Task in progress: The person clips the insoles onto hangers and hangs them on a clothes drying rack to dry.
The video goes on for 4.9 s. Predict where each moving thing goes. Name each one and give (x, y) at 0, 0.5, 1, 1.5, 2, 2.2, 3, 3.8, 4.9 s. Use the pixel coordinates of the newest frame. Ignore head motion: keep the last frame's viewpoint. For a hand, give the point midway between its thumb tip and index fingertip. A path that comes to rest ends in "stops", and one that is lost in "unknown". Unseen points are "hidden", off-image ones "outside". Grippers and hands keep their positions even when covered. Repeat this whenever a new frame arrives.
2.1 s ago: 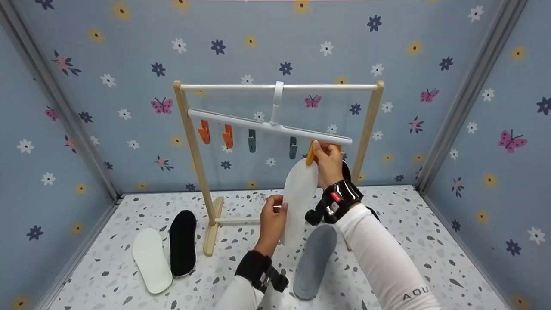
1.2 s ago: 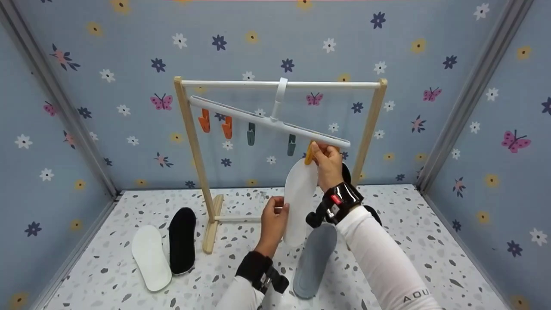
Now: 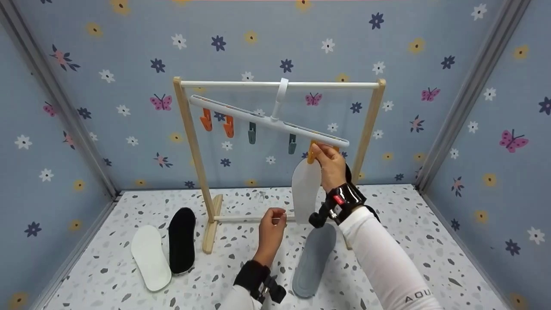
left hand: (280, 208) (279, 214) (282, 220) (284, 224) (286, 224) (287, 227) (294, 237) (299, 247) (295, 249)
right hand: (306, 142) (309, 146) (314, 156) (318, 165) (323, 174) (326, 178) (329, 188) (329, 194) (327, 197)

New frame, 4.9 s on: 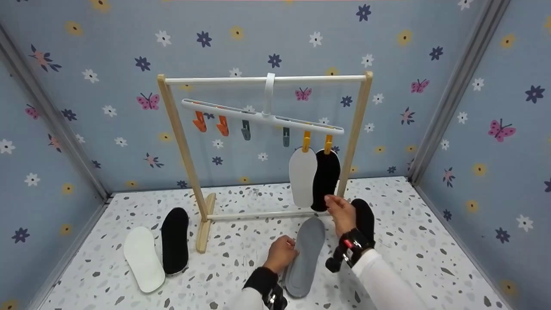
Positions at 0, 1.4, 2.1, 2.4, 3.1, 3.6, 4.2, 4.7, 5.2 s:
gray insole: (305, 257) (290, 258) (282, 247) (282, 247) (283, 248) (282, 246) (281, 245) (279, 245) (276, 244)
left hand: (289, 244) (274, 244) (266, 236) (265, 236) (266, 238) (264, 237) stops
right hand: (319, 192) (313, 187) (302, 171) (295, 165) (287, 142) (286, 135) (283, 133) (283, 129) (280, 127)

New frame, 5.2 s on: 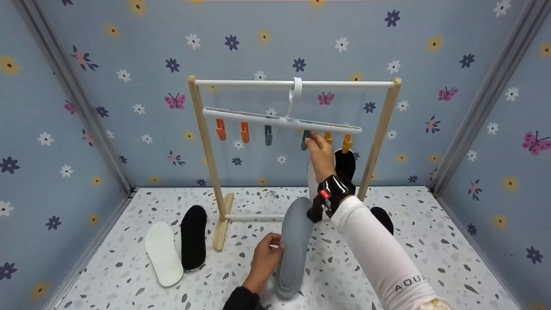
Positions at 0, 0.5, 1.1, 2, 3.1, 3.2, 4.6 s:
gray insole: (294, 247) (295, 246) (296, 240) (295, 225) (296, 205) (297, 204) (298, 195)
left hand: (278, 238) (279, 237) (279, 232) (277, 219) (278, 202) (279, 201) (280, 193)

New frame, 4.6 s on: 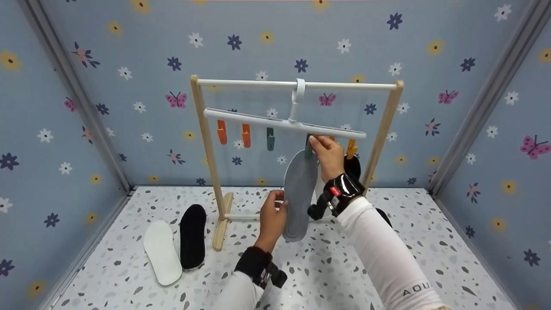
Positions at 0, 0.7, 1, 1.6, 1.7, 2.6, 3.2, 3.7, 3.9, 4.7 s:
gray insole: (299, 195) (299, 195) (299, 194) (298, 189) (299, 188) (304, 180) stops
left hand: (281, 193) (281, 195) (280, 198) (273, 207) (272, 210) (264, 220) (261, 225) (255, 229) (253, 230) (240, 233)
right hand: (304, 134) (302, 134) (302, 135) (303, 137) (304, 138) (310, 152) (315, 170) (319, 184) (319, 188) (316, 203)

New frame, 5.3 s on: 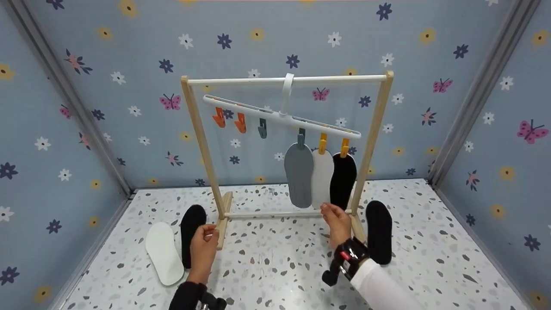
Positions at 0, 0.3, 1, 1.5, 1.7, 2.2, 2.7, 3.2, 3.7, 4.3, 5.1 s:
black insole: (189, 232) (189, 232) (198, 231) (199, 230) (199, 231) (201, 236) (199, 238) (203, 230) (213, 227) (222, 226) (239, 220)
left hand: (211, 224) (202, 219) (187, 227) (185, 234) (185, 233) (179, 242) (181, 235) (187, 229) (195, 227) (208, 230) (227, 225)
right hand: (317, 201) (316, 203) (321, 203) (322, 204) (322, 206) (320, 207) (314, 207) (306, 200) (288, 176) (277, 147) (271, 137)

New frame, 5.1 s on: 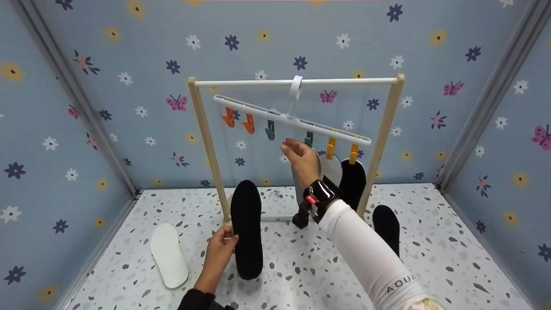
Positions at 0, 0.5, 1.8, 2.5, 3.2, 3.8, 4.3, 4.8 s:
black insole: (247, 229) (247, 229) (248, 232) (254, 227) (261, 219) (268, 212) (268, 209) (270, 207)
left hand: (232, 228) (232, 228) (233, 231) (238, 226) (245, 217) (252, 210) (253, 207) (253, 205)
right hand: (277, 140) (269, 134) (258, 125) (263, 128) (264, 129) (267, 130) stops

